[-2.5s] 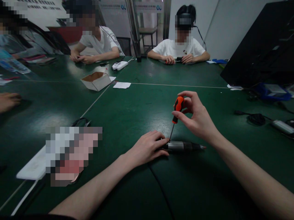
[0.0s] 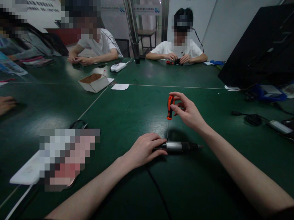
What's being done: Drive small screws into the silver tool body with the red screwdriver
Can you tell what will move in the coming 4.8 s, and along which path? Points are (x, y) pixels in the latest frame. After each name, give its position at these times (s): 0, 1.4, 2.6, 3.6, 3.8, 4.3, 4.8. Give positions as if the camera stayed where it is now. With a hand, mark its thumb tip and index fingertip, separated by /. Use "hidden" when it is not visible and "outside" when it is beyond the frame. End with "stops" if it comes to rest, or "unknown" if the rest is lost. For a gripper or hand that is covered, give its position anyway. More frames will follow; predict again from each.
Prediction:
right hand: (171, 106)/(169, 96) (171, 104)/(172, 97) (171, 104)/(175, 98) (170, 105)/(172, 97) (170, 107)/(177, 98) (170, 107)/(171, 97) (170, 108)/(175, 96)

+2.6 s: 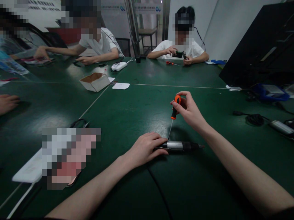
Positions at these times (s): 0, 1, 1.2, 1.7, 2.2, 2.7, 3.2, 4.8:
red and black screwdriver: (175, 110) (173, 109) (177, 110) (173, 109) (175, 109) (178, 108) (178, 107) outside
corded silver and black tool body: (175, 145) (175, 145) (175, 146) (175, 146) (175, 146) (175, 146) (175, 147) (285, 165)
small dark screw: hidden hidden hidden hidden (168, 137) (168, 134) (171, 128) (171, 128)
right hand: (172, 103)/(176, 97) (171, 105)/(173, 96) (171, 106)/(178, 97) (171, 107)/(172, 96) (171, 108)/(176, 95) (173, 107)/(180, 97) (174, 107)/(179, 95) (284, 171)/(279, 166)

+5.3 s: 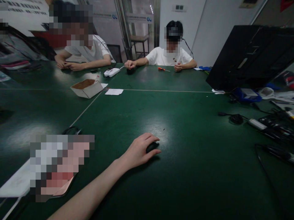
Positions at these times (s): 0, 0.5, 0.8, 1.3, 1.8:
red and black screwdriver: (240, 149) (203, 135) (184, 128) (172, 129) (167, 136)
corded silver and black tool body: (264, 156) (269, 154) (274, 152) stops
black plastic tool cover: (153, 147) (153, 147) (152, 147) (152, 147) (148, 142)
left hand: (159, 151)/(160, 142) (159, 150)/(160, 143) (159, 150)/(160, 143) (158, 150)/(159, 143) (155, 142)/(157, 140)

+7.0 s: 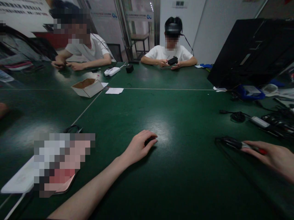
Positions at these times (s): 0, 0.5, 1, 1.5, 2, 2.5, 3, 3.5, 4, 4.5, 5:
red and black screwdriver: (264, 152) (199, 147) (176, 142) (164, 122) (159, 126) (158, 133) (156, 136) (155, 136) (155, 136) (152, 139) (154, 141)
corded silver and black tool body: (246, 147) (178, 149) (158, 148) (160, 148) (160, 149) (159, 150) (158, 152) (158, 152) (158, 152) (158, 153) (164, 149)
left hand: (156, 140)/(158, 139) (157, 145)/(157, 140) (155, 158)/(154, 145) (156, 155)/(154, 146) (157, 153)/(155, 147) (156, 153)/(156, 147) (155, 152)/(155, 148) (155, 152)/(155, 148) (154, 153)/(154, 148) (155, 150)/(154, 150) (158, 151)/(156, 151)
right hand: (244, 146)/(243, 143) (175, 151)/(178, 149) (153, 153)/(158, 146) (158, 127)/(150, 123) (152, 136)/(152, 122) (148, 141)/(151, 130) (150, 144)/(149, 136) (150, 144)/(149, 136) (150, 143)/(149, 137) (147, 145)/(146, 138) (152, 145)/(148, 140)

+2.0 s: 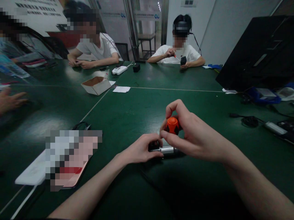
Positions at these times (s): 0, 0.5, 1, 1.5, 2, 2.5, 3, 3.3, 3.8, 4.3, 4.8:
red and black screwdriver: (172, 127) (170, 134) (168, 138) (167, 138) (167, 138) (164, 140) (166, 142) (166, 143) (166, 142) (166, 136) (168, 134)
left hand: (165, 155)/(162, 148) (163, 154)/(164, 148) (163, 154)/(162, 149) (162, 154)/(162, 149) (162, 154)/(161, 149) (163, 152)/(161, 151) (166, 153)/(163, 152) (166, 153)/(167, 150) (167, 155)/(164, 152) (166, 150)/(165, 149) (166, 147)/(164, 146)
right hand: (164, 137)/(165, 123) (160, 142)/(162, 131) (161, 145)/(161, 137) (162, 145)/(161, 137) (161, 145)/(160, 138) (158, 146)/(157, 139) (163, 146)/(159, 141) (163, 148)/(165, 145) (165, 144)/(164, 142) (167, 141)/(164, 138) (166, 139)/(163, 132)

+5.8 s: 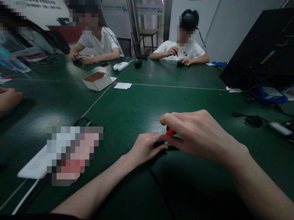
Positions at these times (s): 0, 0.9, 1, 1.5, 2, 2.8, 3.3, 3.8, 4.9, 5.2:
red and black screwdriver: (170, 131) (172, 130) (172, 128) (173, 127) (172, 132) (172, 127) (173, 127) (174, 127) (172, 126) (174, 127)
right hand: (165, 135)/(165, 129) (172, 135)/(167, 129) (172, 133)/(167, 127) (174, 134)/(170, 127) (168, 135)/(174, 131) (174, 135)/(167, 128) (169, 130)/(171, 125) (167, 132)/(171, 125) (173, 130)/(168, 123) (168, 132)/(171, 124)

